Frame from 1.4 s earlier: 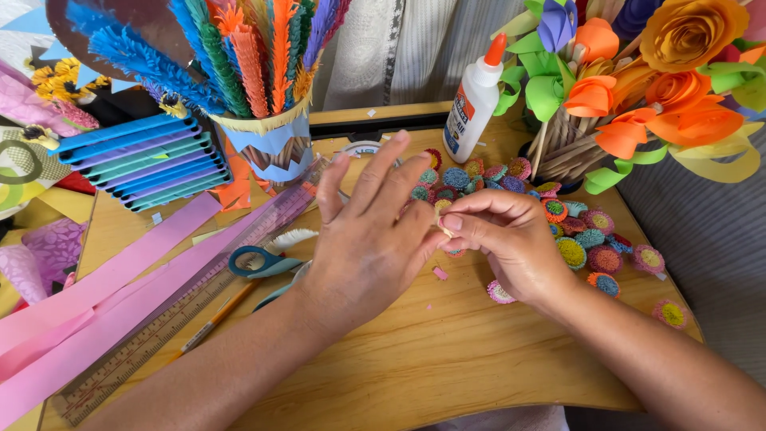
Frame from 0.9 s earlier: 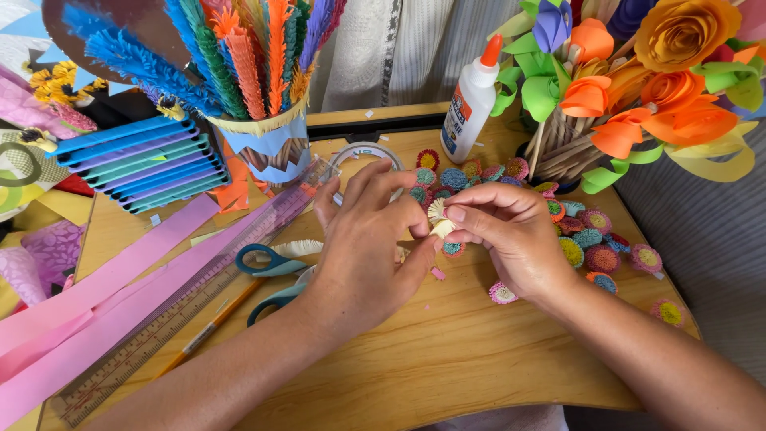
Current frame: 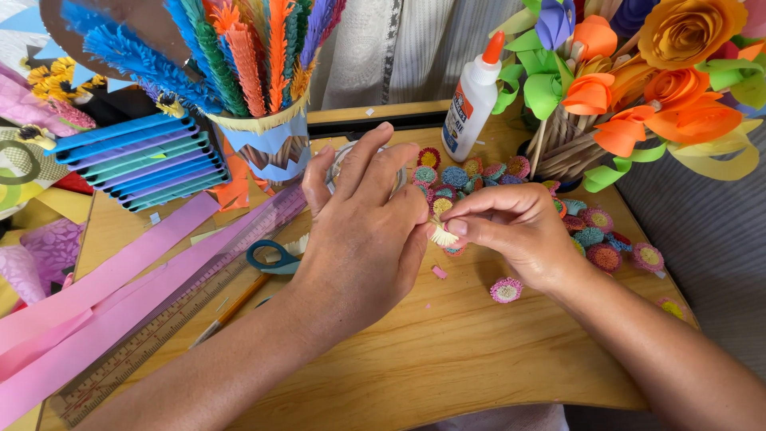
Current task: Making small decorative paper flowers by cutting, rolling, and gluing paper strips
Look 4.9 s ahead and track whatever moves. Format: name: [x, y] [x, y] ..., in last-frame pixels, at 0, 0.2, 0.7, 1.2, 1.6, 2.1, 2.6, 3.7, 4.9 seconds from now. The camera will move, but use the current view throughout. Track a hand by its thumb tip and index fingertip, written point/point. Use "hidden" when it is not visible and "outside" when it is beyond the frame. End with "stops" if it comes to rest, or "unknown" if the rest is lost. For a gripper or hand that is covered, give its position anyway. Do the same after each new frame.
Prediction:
cream fringed paper flower with pink center: [443, 235] [445, 238] [445, 245] [446, 241] [448, 257] [427, 210] [432, 218] [440, 218] [446, 243]
teal-handled scissors: [299, 271] [299, 271] [299, 271] [299, 271] [299, 271] [299, 271] [299, 271] [299, 280] [342, 304]
left hand: [425, 222]/[411, 226] [423, 223]/[415, 225] [425, 226]/[418, 230] [426, 214]/[436, 221] [415, 228]/[452, 246] [417, 195]/[402, 209] [417, 193]/[407, 220] [427, 223]/[421, 230] [411, 210]/[417, 226]
right hand: [451, 227]/[446, 220] [450, 233]/[445, 224] [451, 238]/[443, 232] [457, 242]/[445, 225] [458, 252]/[438, 189] [449, 238]/[430, 198] [450, 225]/[435, 204] [453, 213]/[447, 201] [457, 238]/[449, 226]

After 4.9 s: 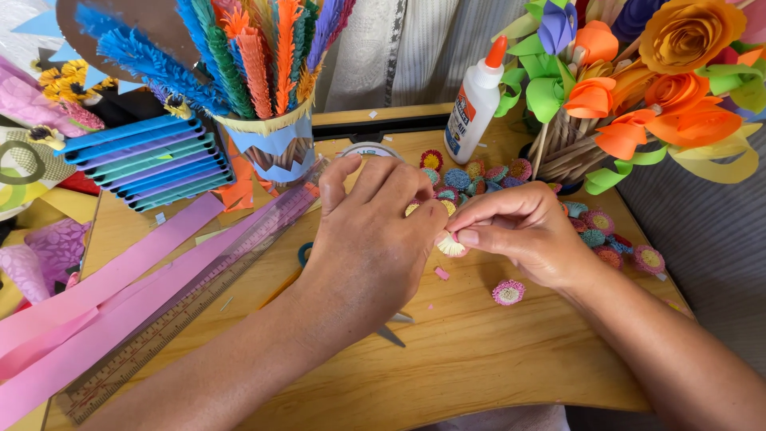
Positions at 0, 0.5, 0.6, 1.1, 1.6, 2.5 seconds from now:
cream fringed paper flower with pink center: [450, 243] [451, 245] [450, 247] [445, 225] [430, 211] [445, 214]
left hand: [416, 210]/[422, 226] [431, 219]/[436, 227] [437, 225]/[444, 232] [434, 221]/[431, 227] [415, 209]/[409, 207] [438, 230]/[433, 223]
right hand: [461, 239]/[452, 226] [460, 241]/[455, 212] [458, 240]/[447, 205] [473, 202]/[441, 173] [454, 219]/[429, 195] [458, 208]/[454, 196]

